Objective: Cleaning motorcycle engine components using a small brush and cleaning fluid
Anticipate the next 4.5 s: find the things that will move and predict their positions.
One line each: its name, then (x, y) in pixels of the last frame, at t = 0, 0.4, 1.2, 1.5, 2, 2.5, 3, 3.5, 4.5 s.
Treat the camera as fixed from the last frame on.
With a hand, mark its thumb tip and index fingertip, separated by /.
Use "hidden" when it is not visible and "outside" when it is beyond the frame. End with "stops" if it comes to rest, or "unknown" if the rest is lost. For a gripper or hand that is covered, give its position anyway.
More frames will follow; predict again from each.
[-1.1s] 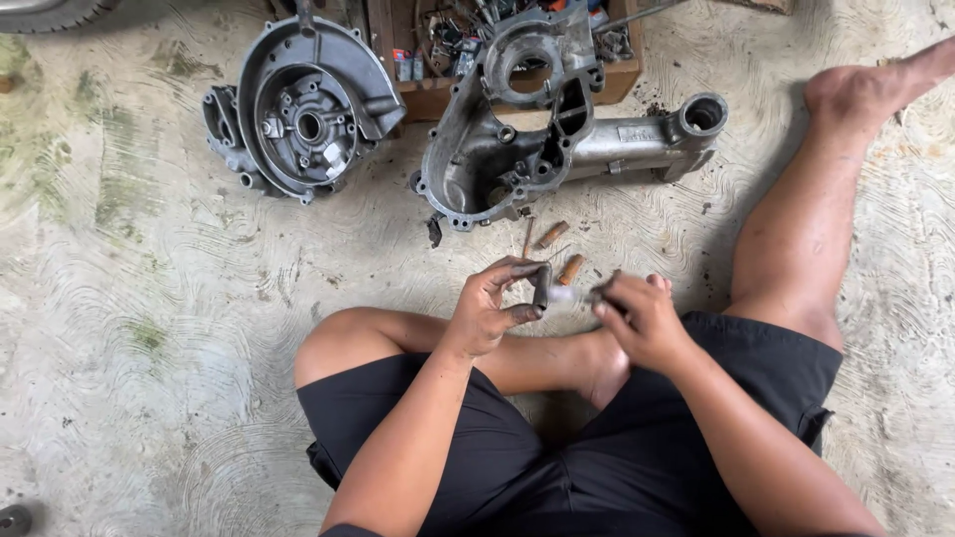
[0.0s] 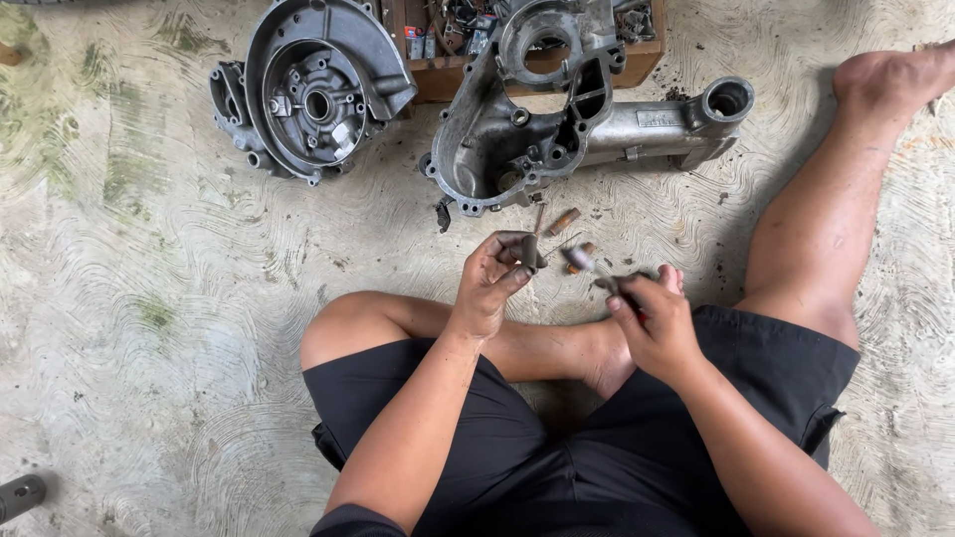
dark metal cylindrical sleeve: (530, 254) (536, 270) (533, 267) (536, 267) (537, 267) (542, 269) (542, 273) (538, 273) (545, 267)
small wire brush with black handle: (609, 282) (580, 308) (575, 306) (582, 298) (578, 301) (585, 294) (587, 292) (585, 290) (588, 280)
left hand: (535, 270)/(526, 245) (527, 287)/(546, 256) (527, 284)/(546, 253) (527, 288)/(544, 253) (534, 289)/(547, 255) (545, 292)/(549, 253) stops
right hand: (609, 299)/(611, 293) (582, 316)/(588, 309) (576, 324)/(582, 316) (575, 320)/(581, 313) (580, 320)/(585, 318) (589, 312)/(596, 314) (588, 311)/(595, 315) (583, 312)/(591, 313) (582, 305)/(587, 307)

